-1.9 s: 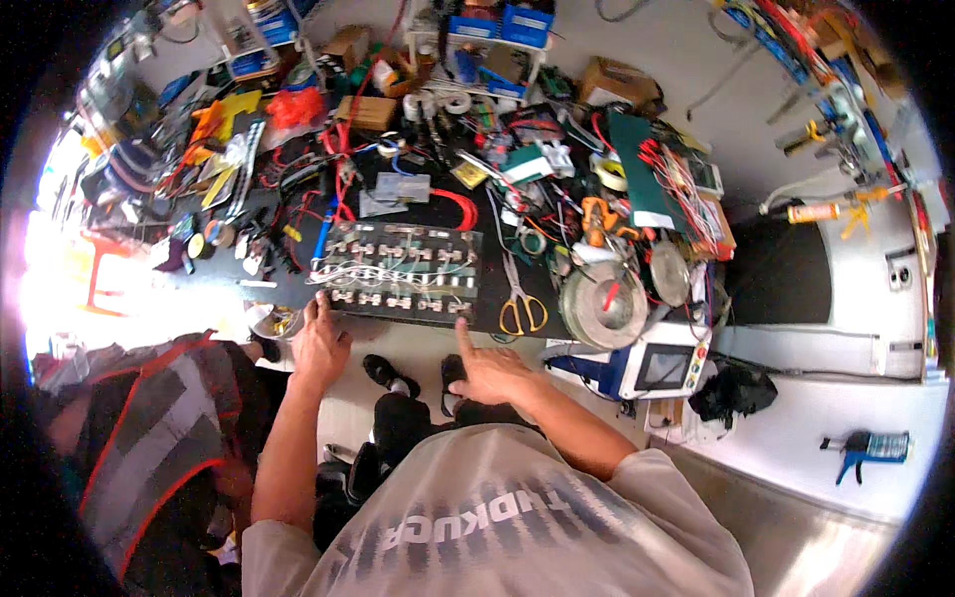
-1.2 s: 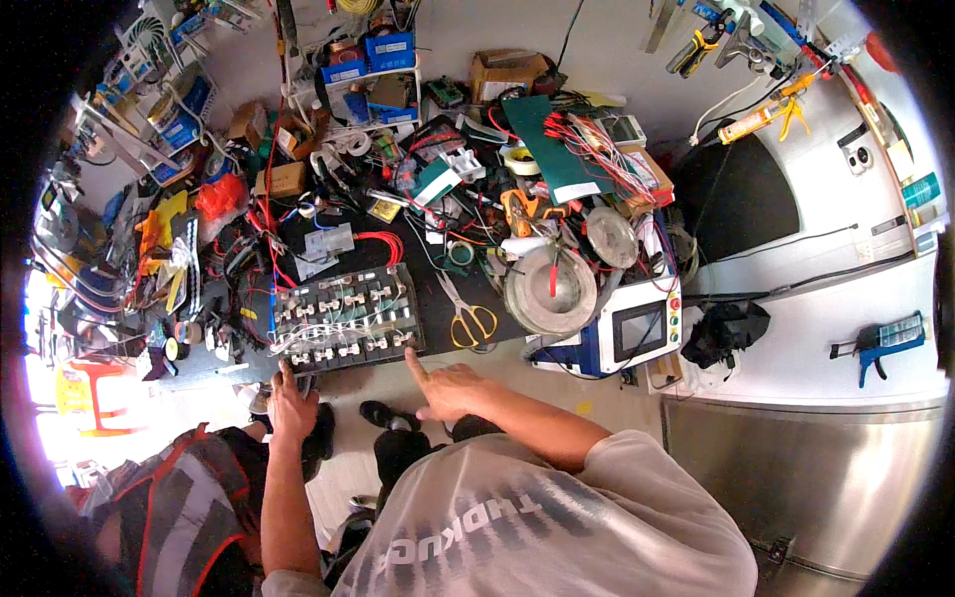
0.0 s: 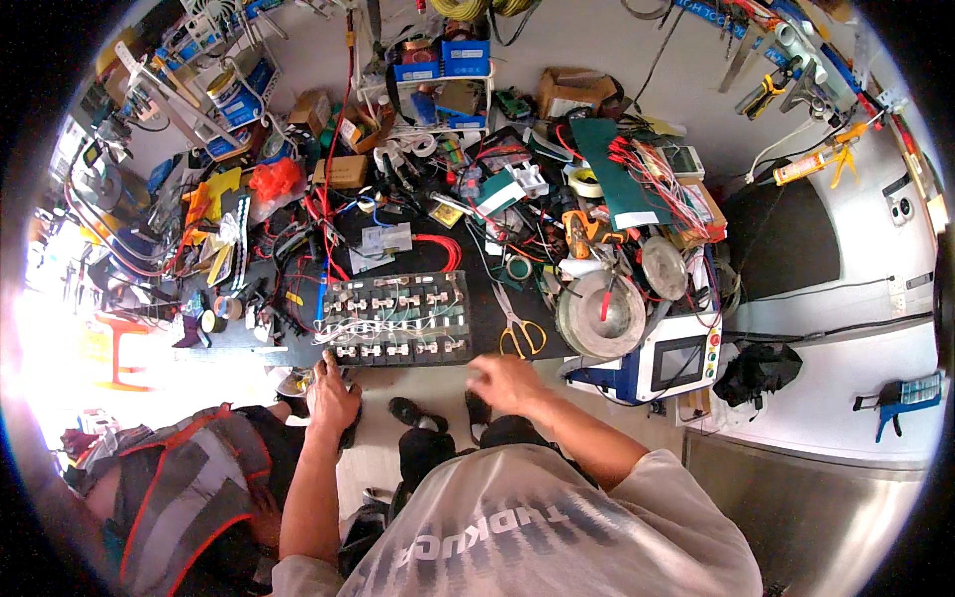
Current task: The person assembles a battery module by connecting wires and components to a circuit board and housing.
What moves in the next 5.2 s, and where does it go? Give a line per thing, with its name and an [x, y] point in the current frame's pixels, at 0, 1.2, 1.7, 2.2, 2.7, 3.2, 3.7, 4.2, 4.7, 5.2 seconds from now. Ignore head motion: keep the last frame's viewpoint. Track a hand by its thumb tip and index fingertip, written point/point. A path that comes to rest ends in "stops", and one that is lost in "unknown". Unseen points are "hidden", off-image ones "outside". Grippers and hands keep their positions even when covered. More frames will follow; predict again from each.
right hand: [474, 386]/[479, 357] [532, 282]/[545, 278] [561, 220]/[564, 213] [555, 228]/[552, 223] [560, 232]/[555, 232] [553, 218]/[550, 219] [554, 228]/[552, 228] [555, 227]/[549, 224] [555, 230]/[553, 225] [545, 212]/[546, 205]

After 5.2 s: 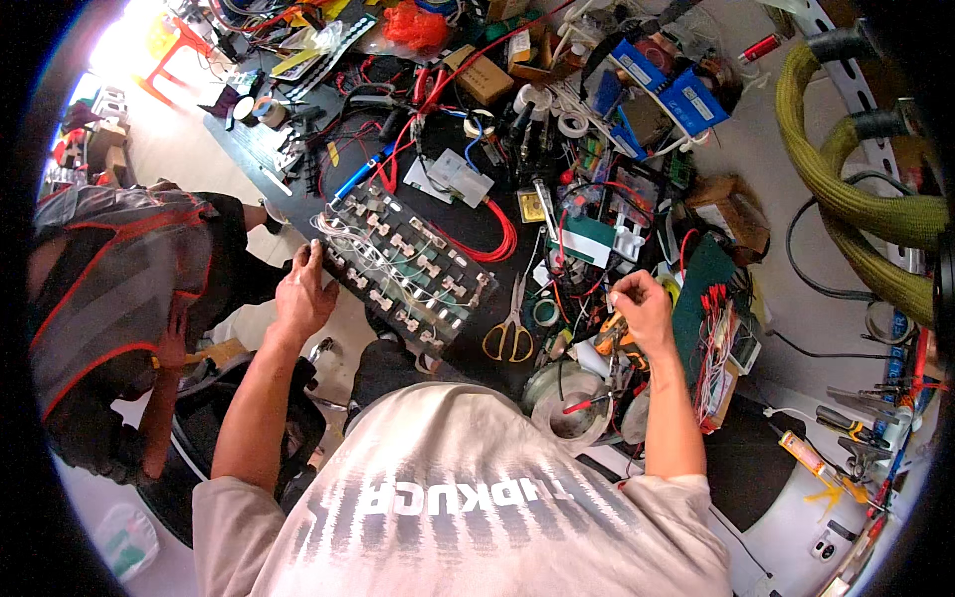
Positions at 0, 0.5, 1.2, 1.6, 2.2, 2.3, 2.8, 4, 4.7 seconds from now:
small copper-coloured metal tab: [610, 298] [595, 312] [487, 278] [488, 277] [523, 275] [513, 276] [486, 276] [485, 276] [527, 274]
right hand: [613, 297]/[620, 292] [600, 320]/[610, 314] [486, 276]/[487, 269] [486, 276]/[493, 271] [519, 272]/[516, 271] [512, 273]/[512, 268] [489, 274]/[493, 267] [487, 275]/[489, 268] [528, 275]/[524, 270]

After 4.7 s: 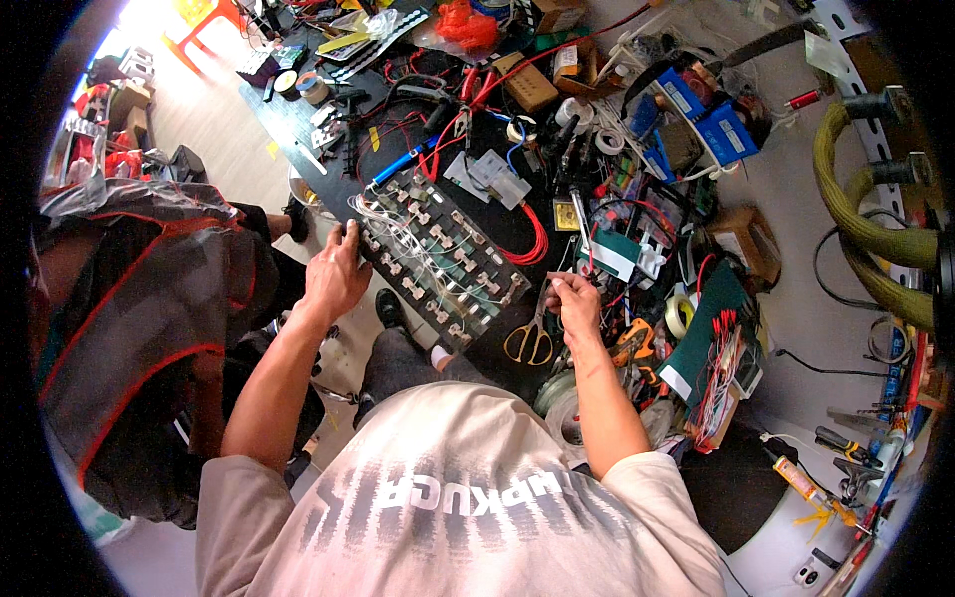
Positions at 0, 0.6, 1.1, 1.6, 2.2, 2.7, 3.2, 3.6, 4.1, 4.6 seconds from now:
small copper-coloured metal tab: [554, 281] hidden hidden [546, 269] [517, 278] [517, 279] [519, 277] [520, 278] [459, 270] hidden
right hand: [554, 282]/[551, 277] [553, 278]/[558, 272] [551, 276]/[557, 271] [546, 269]/[553, 269] [518, 276]/[524, 277] [518, 275]/[526, 277] [518, 275]/[527, 276] [523, 276]/[532, 278] [470, 280]/[475, 274] [468, 294]/[465, 270]

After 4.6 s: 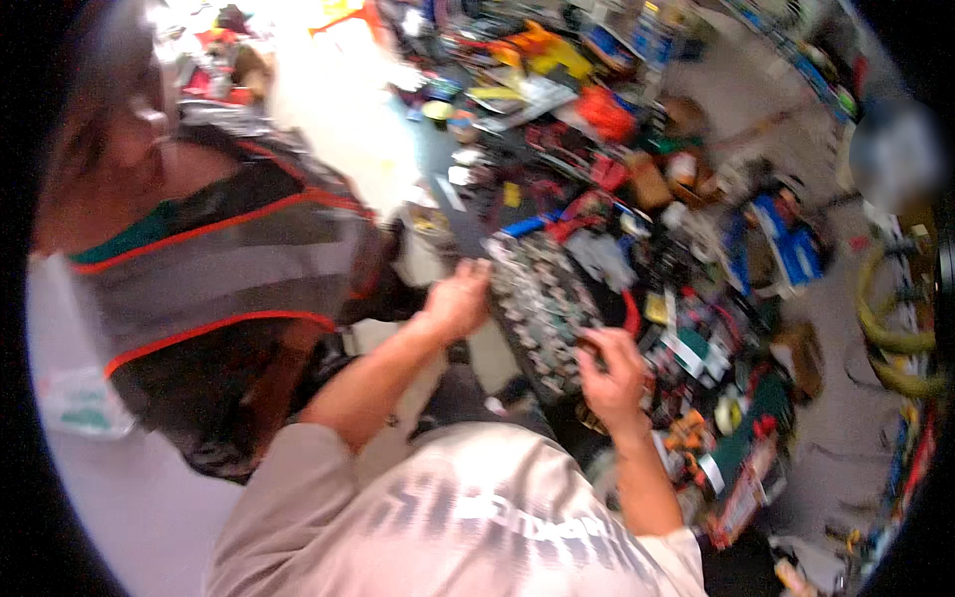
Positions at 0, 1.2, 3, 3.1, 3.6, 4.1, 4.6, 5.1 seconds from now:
left hand: [481, 309]/[481, 263] [483, 286]/[503, 288] [451, 248]/[457, 252] [442, 257]/[447, 263] [470, 325]/[464, 329] [467, 320]/[463, 323] [467, 314]/[463, 321] [432, 346]/[430, 351]
right hand: [584, 353]/[591, 332] [581, 347]/[583, 334] [586, 434]/[589, 439] [582, 456]/[586, 461] [526, 518]/[529, 521] [474, 547]/[473, 553] [523, 523]/[518, 530] [592, 510]/[586, 520]

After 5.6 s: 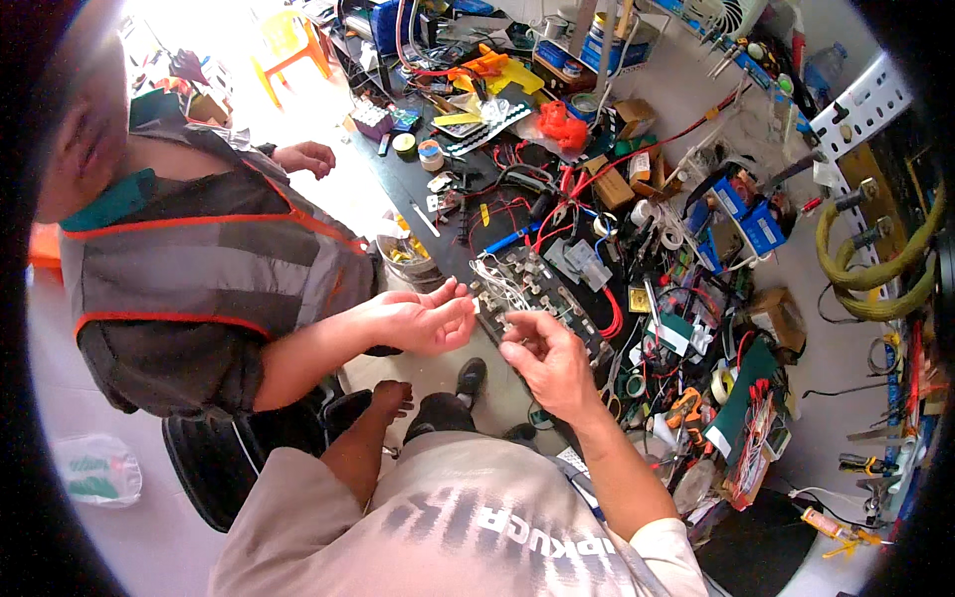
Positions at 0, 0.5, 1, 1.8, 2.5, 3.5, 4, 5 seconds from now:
small copper-coloured metal tab: hidden [483, 312] [567, 399] [536, 401] [508, 401] [556, 393] [557, 385] [578, 406]
left hand: [411, 385]/[410, 390] [448, 312]/[454, 313] [421, 352]/[421, 359] [533, 393]/[530, 396] [502, 399]/[501, 403] [555, 398]/[547, 392] [554, 388]/[551, 382] [567, 400]/[564, 406]
right hand: [507, 345]/[511, 323] [486, 312]/[484, 313] [573, 395]/[572, 396] [539, 407]/[537, 408] [566, 349]/[565, 344] [561, 398]/[560, 400] [564, 390]/[558, 392] [580, 416]/[588, 409]

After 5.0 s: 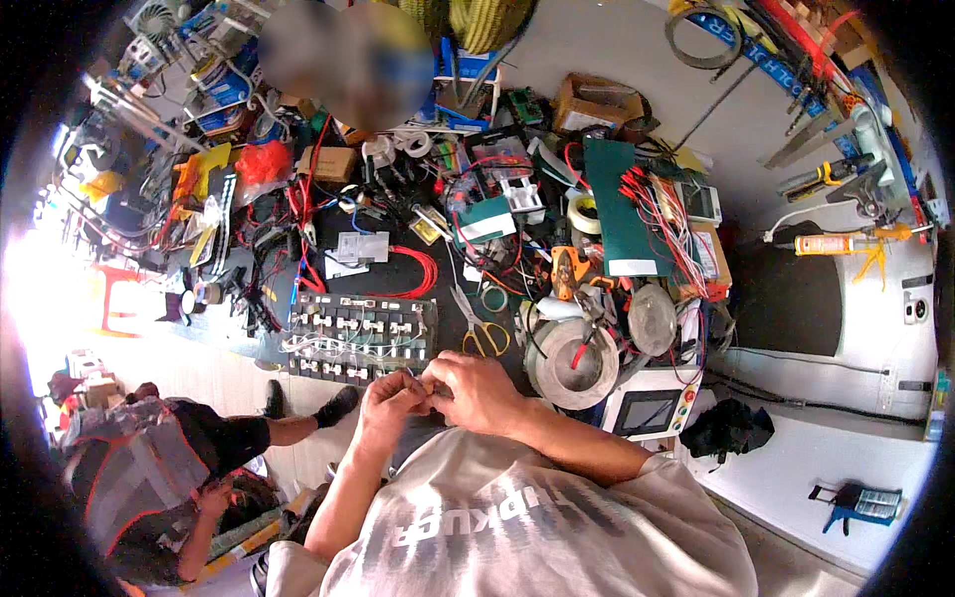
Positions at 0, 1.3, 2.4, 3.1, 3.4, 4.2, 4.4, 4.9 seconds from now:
bundle of white and green wires: [340, 348] [340, 348] [340, 348] [340, 348] [340, 348] [340, 348] [340, 348] [321, 350]
left hand: [416, 389]/[419, 396] [402, 447]/[393, 444] [459, 545]/[460, 548] [400, 508]/[394, 507] [394, 495]/[392, 494] [287, 349]/[307, 357] [300, 325]/[312, 337] [287, 343]/[291, 343]
right hand: [432, 397]/[434, 385] [552, 450]/[559, 444] [578, 396]/[582, 400] [566, 437]/[576, 443] [593, 445]/[600, 453] [454, 357]/[465, 345] [437, 349]/[451, 339] [436, 322]/[456, 315]

